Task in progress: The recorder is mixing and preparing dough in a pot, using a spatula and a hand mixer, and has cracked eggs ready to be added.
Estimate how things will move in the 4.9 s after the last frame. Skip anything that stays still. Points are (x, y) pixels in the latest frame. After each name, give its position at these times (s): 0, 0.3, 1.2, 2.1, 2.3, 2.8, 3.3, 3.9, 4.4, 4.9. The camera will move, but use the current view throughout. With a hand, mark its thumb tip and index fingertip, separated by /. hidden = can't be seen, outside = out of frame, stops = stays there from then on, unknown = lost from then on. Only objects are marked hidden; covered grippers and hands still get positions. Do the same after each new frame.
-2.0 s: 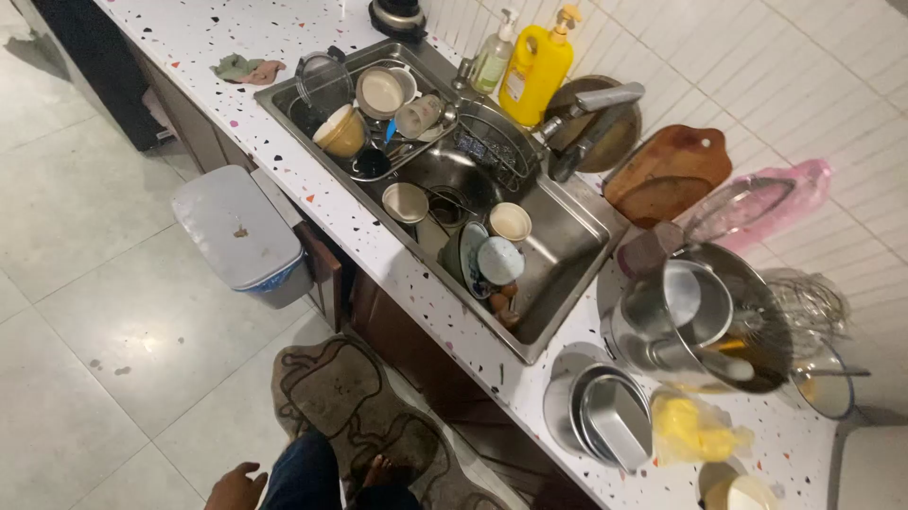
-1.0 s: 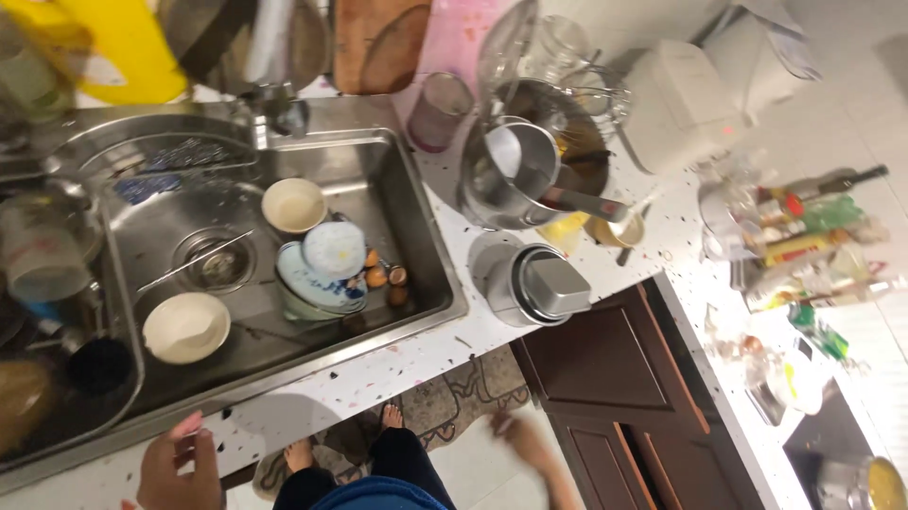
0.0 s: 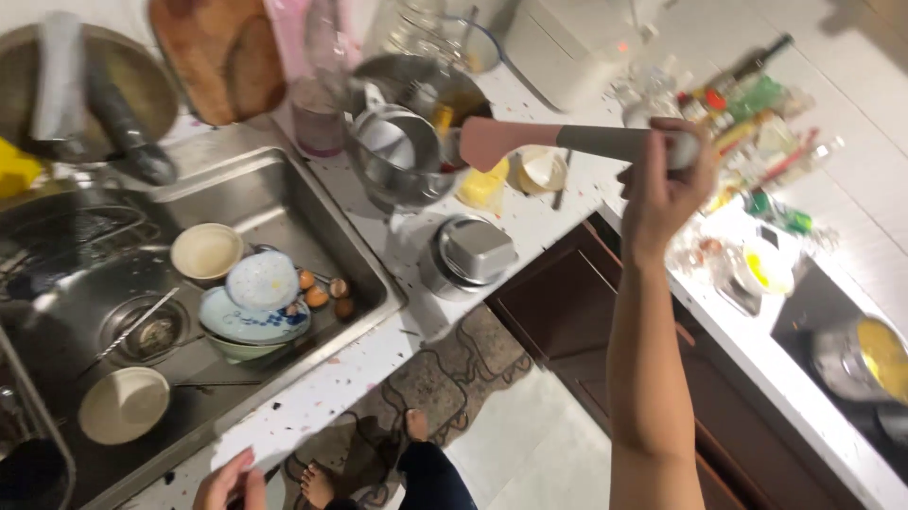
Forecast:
pink spatula with grey handle: (570, 139) (508, 348) outside (784, 395) (801, 429) (792, 466) (734, 444) (798, 487) (780, 456) (781, 440)
two-handled steel pot: (863, 360) (863, 360) (863, 360) (850, 372) (856, 373) (863, 375) (864, 381) (861, 383) (864, 381) (856, 375)
yellow dough: (884, 356) (884, 356) (884, 356) (839, 375) (833, 377) (831, 372) (808, 377) (840, 378) (813, 378) (811, 374)
right hand: (642, 134)/(643, 130) (650, 400)/(664, 381) outside (871, 384)/(874, 387) (872, 406)/(881, 411) (883, 457)/(857, 441) (811, 427)/(800, 426) (897, 476)/(878, 465) (867, 449)/(853, 427) (882, 440)/(851, 429)

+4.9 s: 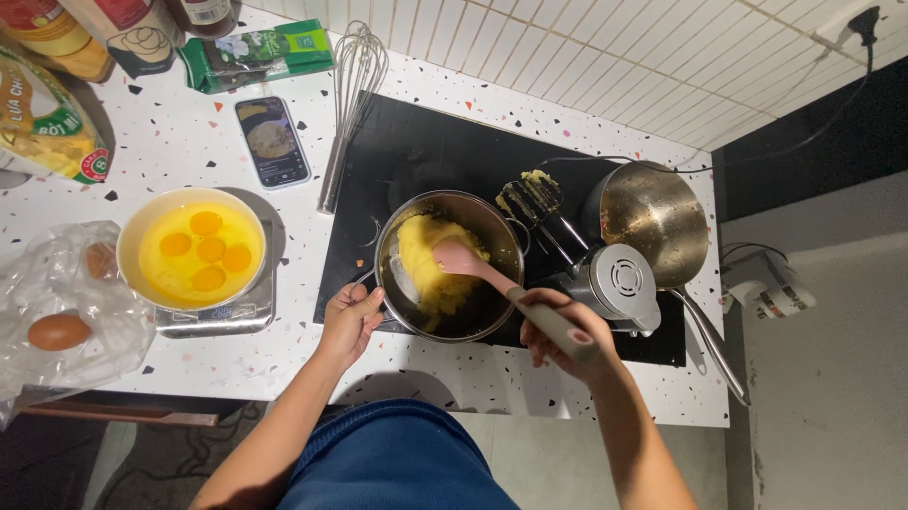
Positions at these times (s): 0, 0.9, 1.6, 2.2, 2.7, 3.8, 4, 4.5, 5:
pink spatula with grey handle: (511, 290) (489, 288) (502, 288) (546, 279) (506, 262) (576, 240) (543, 230) (523, 327) (571, 310)
yellow dough: (437, 264) (443, 262) (446, 265) (439, 274) (454, 282) (448, 289) (449, 292) (425, 285) (419, 248)
right hand: (541, 312)/(514, 306) (498, 291)/(507, 308) (510, 293)/(518, 309) (575, 258)/(562, 284) (525, 254)/(528, 262) (578, 222)/(577, 234) (525, 218)/(535, 222) (567, 303)/(556, 315) (631, 313)/(604, 322)

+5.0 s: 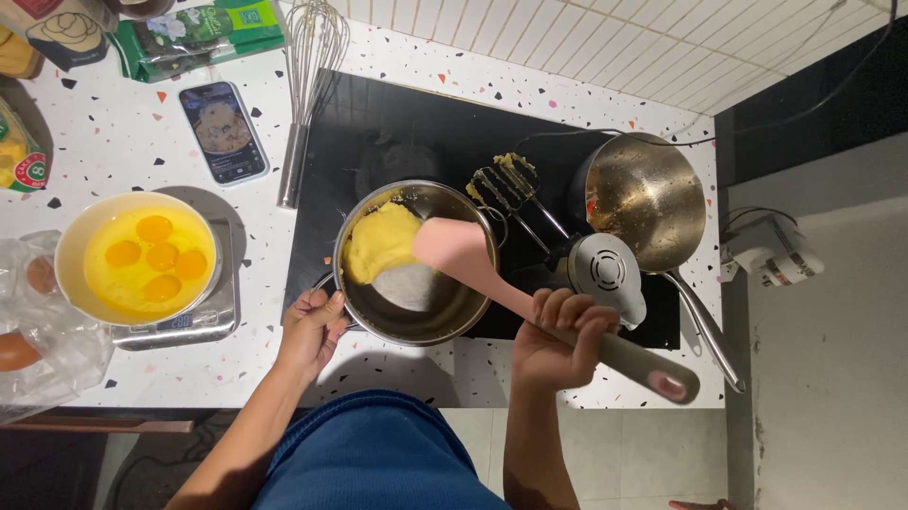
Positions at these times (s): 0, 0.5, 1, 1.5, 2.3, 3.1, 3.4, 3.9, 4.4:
pink spatula with grey handle: (536, 310) (437, 326) (424, 308) (529, 301) (456, 331) (510, 274) (479, 331) (518, 293) (426, 323)
yellow dough: (382, 241) (396, 253) (397, 253) (392, 263) (390, 280) (397, 286) (389, 278) (378, 240) (385, 256)
right hand: (599, 314)/(572, 322) (426, 362)/(447, 361) (421, 337)/(442, 334) (554, 295)/(550, 320) (448, 369)/(474, 355) (520, 227)/(525, 252) (522, 301)/(505, 323) (585, 299)/(562, 310) (432, 324)/(453, 338)

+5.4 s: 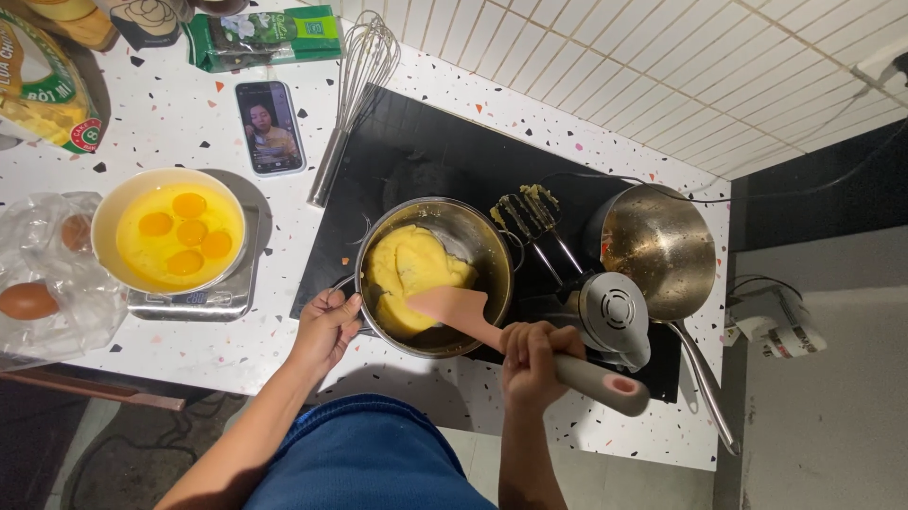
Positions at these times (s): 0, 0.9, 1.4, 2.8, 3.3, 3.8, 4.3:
pink spatula with grey handle: (511, 343) (503, 361) (253, 331) hidden hidden hidden hidden
grey electric hand mixer: (596, 316) (596, 316) (596, 316) (596, 316) (596, 316) (625, 359) (643, 409)
left hand: (357, 296)/(336, 306) (349, 294)/(338, 290) (247, 321)/(288, 314) unknown
right hand: (528, 325)/(536, 350) (537, 395)/(542, 414) (214, 451)/(216, 446) (626, 432)/(660, 437) (604, 378)/(641, 359) (612, 375)/(639, 362) (634, 400)/(650, 369)

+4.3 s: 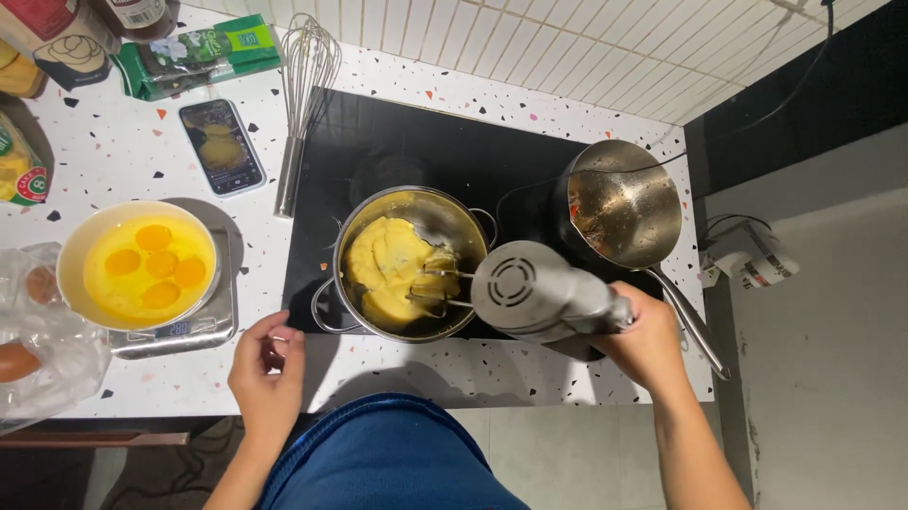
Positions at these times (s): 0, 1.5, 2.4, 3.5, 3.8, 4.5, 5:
grey electric hand mixer: (539, 295) (419, 262) (404, 243) (467, 270) (424, 258) (411, 274) (470, 265)
yellow dough: (397, 269) (380, 282) (381, 286) (381, 267) (380, 287) (385, 303) (383, 266)
left hand: (294, 334)/(279, 313) (326, 330)/(314, 305) stops
right hand: (586, 323)/(596, 292) (424, 253)/(463, 242) (399, 219)/(441, 222) (450, 246)/(496, 253) (407, 248)/(449, 237) (390, 257)/(437, 251) (443, 250)/(497, 246)

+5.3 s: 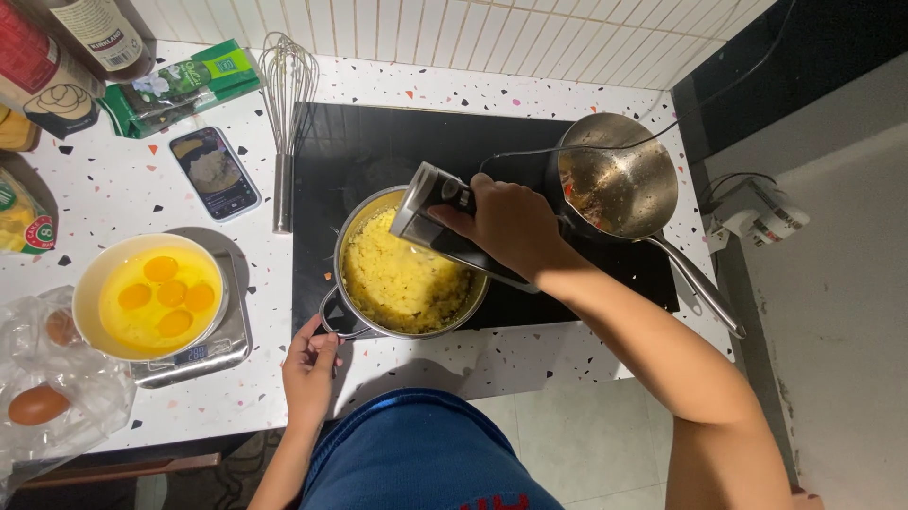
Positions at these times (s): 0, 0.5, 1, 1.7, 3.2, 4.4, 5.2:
grey electric hand mixer: (454, 227) (407, 237) (411, 245) (469, 229) (452, 282) (434, 270) (494, 305)
yellow dough: (400, 275) (391, 295) (389, 296) (394, 270) (370, 273) (365, 257) (365, 257)
left hand: (335, 338)/(322, 315) (320, 346)/(308, 325) (321, 346)/(309, 325) (289, 352)/(277, 332) (316, 339)/(312, 323) (259, 213)/(241, 191) (268, 218)/(253, 192)
right hand: (434, 214)/(483, 209) (388, 217)/(434, 212) (389, 230)/(427, 210) (450, 209)/(498, 203) (442, 275)/(484, 257) (441, 256)/(422, 215) (519, 311)/(509, 264)

